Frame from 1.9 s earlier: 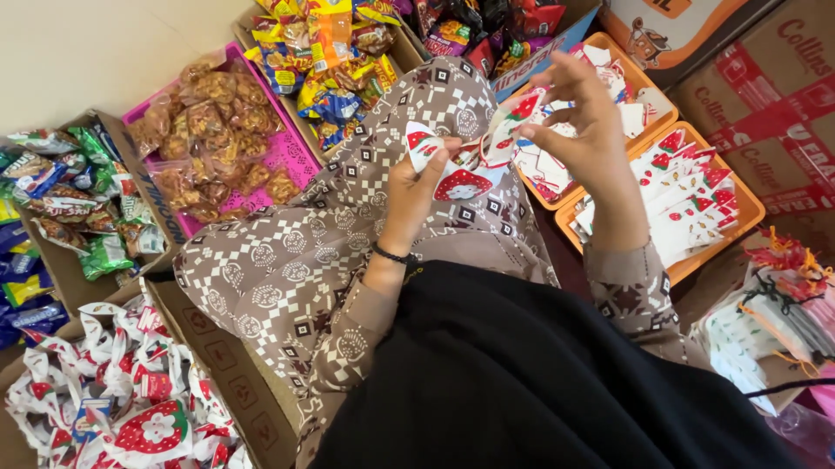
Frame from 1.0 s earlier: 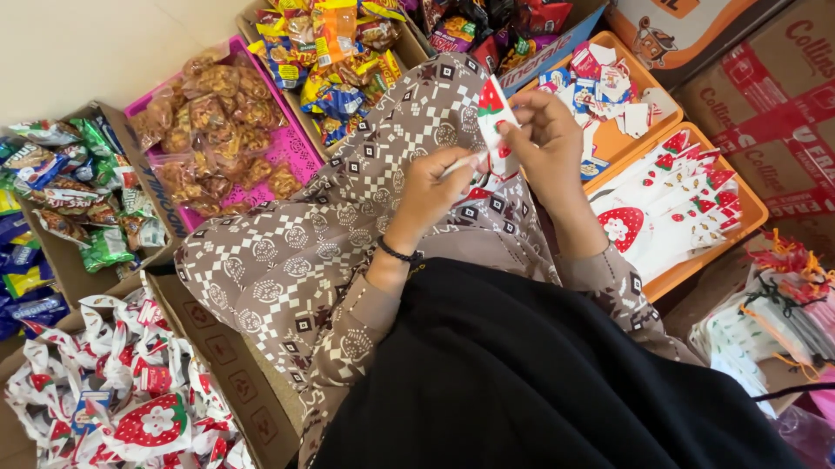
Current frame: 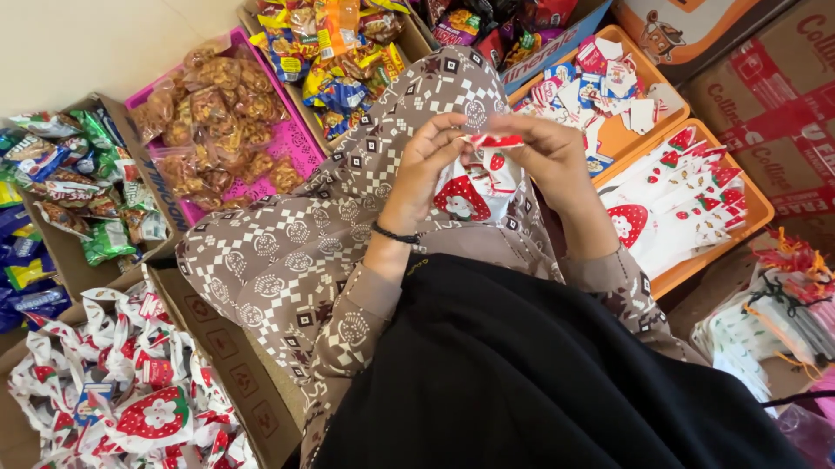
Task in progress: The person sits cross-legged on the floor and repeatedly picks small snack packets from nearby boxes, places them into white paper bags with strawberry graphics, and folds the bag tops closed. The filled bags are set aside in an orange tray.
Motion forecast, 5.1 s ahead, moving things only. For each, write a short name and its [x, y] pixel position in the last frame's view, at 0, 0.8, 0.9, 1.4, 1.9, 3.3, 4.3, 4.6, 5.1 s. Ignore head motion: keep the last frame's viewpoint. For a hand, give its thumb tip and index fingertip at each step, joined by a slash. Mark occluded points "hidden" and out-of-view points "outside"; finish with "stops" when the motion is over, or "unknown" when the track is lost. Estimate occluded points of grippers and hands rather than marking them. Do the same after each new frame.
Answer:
white strawberry gift bag: [468, 193] [463, 188] [463, 185] [450, 161] [448, 158] [122, 391] [114, 391] stops
left hand: [462, 141]/[465, 116] [451, 133]/[457, 123] [442, 131]/[448, 121] [397, 127]/[401, 119] [391, 125]/[396, 119] [109, 396]/[66, 410] [103, 400]/[56, 412] [137, 381]/[96, 382] [217, 298]/[168, 305]
right hand: [508, 147]/[497, 121] [495, 139]/[471, 135] [492, 135]/[478, 135] [500, 142]/[494, 147] [500, 145]/[491, 147] [355, 156]/[353, 153] [383, 157]/[380, 154] stops

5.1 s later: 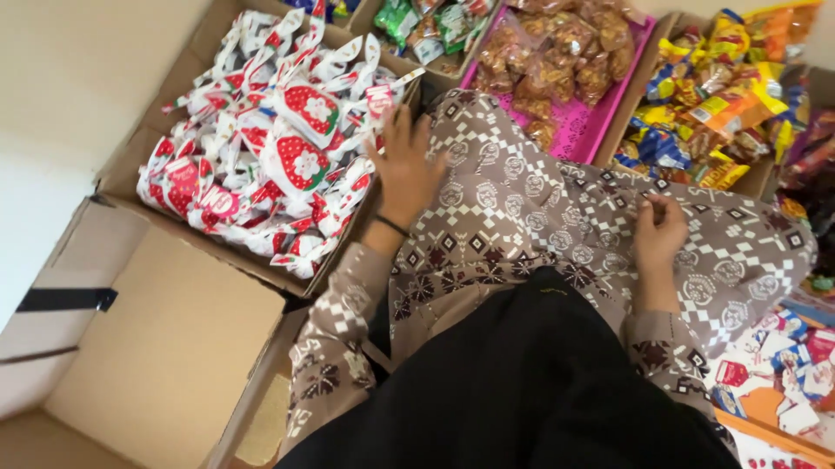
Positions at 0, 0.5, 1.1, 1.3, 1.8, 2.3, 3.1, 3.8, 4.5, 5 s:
white strawberry gift bag: [714, 463] [714, 463] [714, 463] [714, 463] [714, 463] outside outside [766, 308] [741, 256] [745, 273]
left hand: [450, 149]/[424, 114] [620, 227]/[625, 193] [781, 407]/[809, 377] [774, 394]/[806, 377] [768, 391]/[800, 376] [771, 395]/[798, 376] outside [769, 300]/[773, 289] [795, 263]/[804, 247] [703, 247]/[773, 239]
right hand: [648, 205]/[649, 199] [717, 239]/[722, 231] outside outside outside outside outside [729, 307]/[754, 302] [727, 272]/[744, 279] [767, 271]/[810, 250]

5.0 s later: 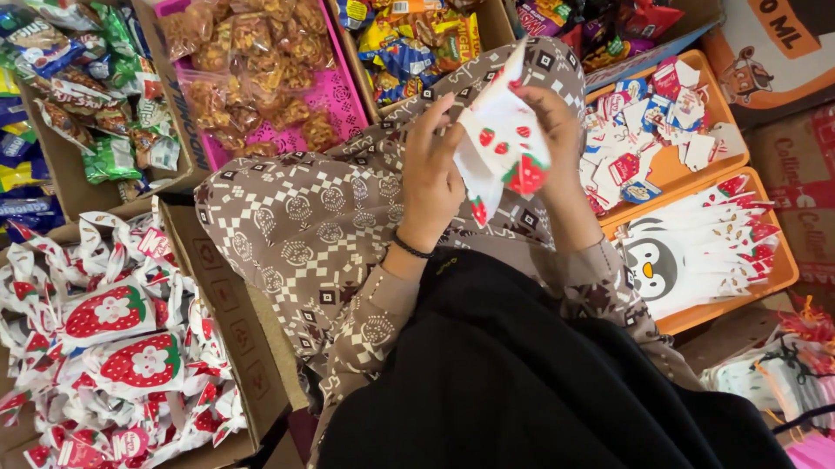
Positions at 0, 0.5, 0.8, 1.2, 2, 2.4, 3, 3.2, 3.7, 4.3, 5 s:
white strawberry gift bag: [498, 141] [459, 121] [409, 114] [363, 78] [374, 89] [380, 106] [375, 169] [380, 168] [375, 169] [375, 147] [292, 102]
clear packet of brown crackers: [318, 130] [318, 130] [318, 130] [289, 115] [304, 113] [375, 118] [409, 135] [411, 127] [406, 147] [388, 136] [372, 126]
left hand: [449, 155]/[467, 119] [451, 144]/[436, 101] [398, 112]/[396, 91] [299, 121]/[278, 122] [307, 120]/[287, 101] [374, 142]/[324, 103] [396, 153]/[370, 126] [390, 155]/[353, 126] [365, 158]/[377, 136] [388, 179]/[382, 131] [282, 127]/[268, 102]
right hand: [507, 128]/[513, 91] [471, 122]/[466, 113] [470, 64]/[458, 70] [432, 66]/[425, 53] [435, 80]/[429, 64] [426, 72]/[439, 108] [402, 169]/[401, 122] [412, 121]/[419, 103] [410, 158]/[411, 119] [413, 149]/[413, 130] [356, 106]/[353, 101]

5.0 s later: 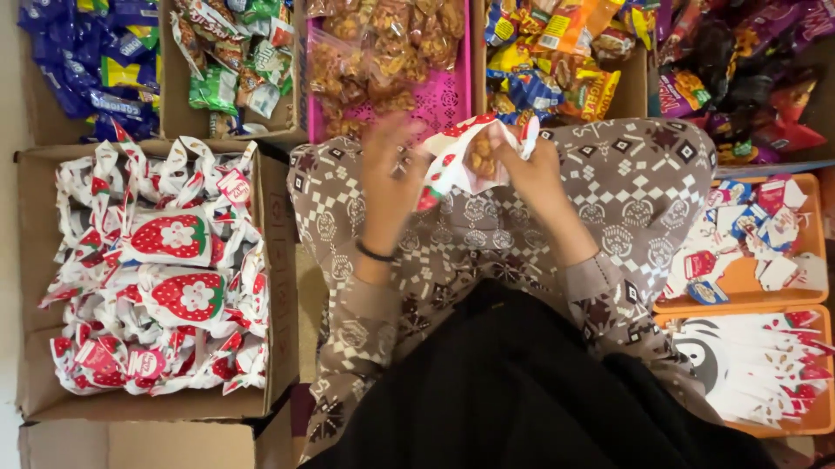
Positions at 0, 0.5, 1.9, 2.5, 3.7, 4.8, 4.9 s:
white strawberry gift bag: [472, 159] [477, 144] [492, 182] [493, 199] [478, 184] [398, 128] [386, 116]
green and brown snack packet: hidden hidden [471, 179] [483, 207] [447, 198] [388, 121] [377, 109]
left hand: [422, 149]/[423, 124] [266, 44]/[271, 40] [437, 200]/[441, 179] [438, 222]/[459, 226] [450, 211]/[415, 163] [75, 102]/[58, 90] [77, 59]/[62, 47]
right hand: [495, 148]/[494, 140] [498, 135]/[494, 140] [521, 159]/[520, 157] [513, 180]/[508, 168] [463, 190]/[456, 189] [429, 121]/[421, 104] [418, 112]/[410, 94]

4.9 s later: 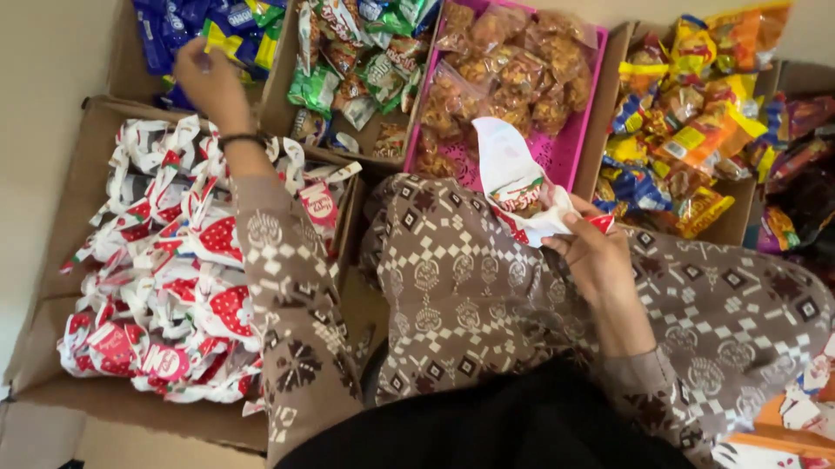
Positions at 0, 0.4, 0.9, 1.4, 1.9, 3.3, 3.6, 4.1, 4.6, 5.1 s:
white strawberry gift bag: [528, 208] [539, 200] [540, 205] [565, 243] [668, 375] [785, 465] [787, 462] outside [822, 454] outside
green and brown snack packet: [521, 198] [532, 194] [536, 199] [561, 239] [649, 361] [778, 454] outside hidden hidden hidden
yellow and green snack packet: [222, 40] [222, 40] [245, 42] [431, 181] [542, 305] [732, 380] [766, 422] [801, 442] hidden hidden
left hand: [214, 53]/[204, 39] [267, 51]/[263, 45] [240, 46]/[227, 38] [439, 245]/[424, 229] [605, 465]/outside outside/[710, 464] outside/[738, 374] outside [777, 468]/[828, 410] outside
right hand: [571, 219]/[558, 193] [583, 212]/[579, 196] [581, 220]/[579, 206] [623, 252]/[618, 233] [710, 376]/[697, 341] outside outside outside outside outside

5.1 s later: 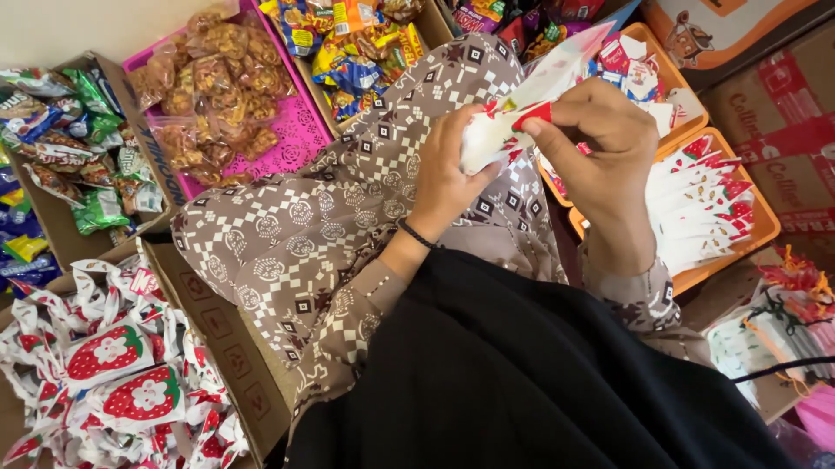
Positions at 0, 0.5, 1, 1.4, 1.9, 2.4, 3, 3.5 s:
white strawberry gift bag: [493, 138] [498, 149] [528, 135] [550, 137] [519, 145] [473, 184] [460, 192] [455, 193]
yellow and green snack packet: hidden hidden [556, 102] [573, 107] [538, 110] hidden hidden hidden
blue and white gift tag: [598, 161] [598, 161] [598, 161] [598, 169] [675, 104] [625, 11] outside outside
left hand: [497, 167]/[481, 107] [484, 143]/[487, 120] [519, 106]/[532, 97] [541, 102]/[551, 94] [495, 106]/[518, 100] [450, 131]/[478, 124] [428, 134]/[462, 127] [418, 133]/[451, 126]
right hand: [526, 127]/[536, 119] [536, 138]/[536, 117] [703, 109]/[697, 103] [610, 165]/[629, 152] [692, 97]/[700, 80] [622, 23]/[610, 9] [479, 6]/[495, 15] [480, 13]/[486, 11]

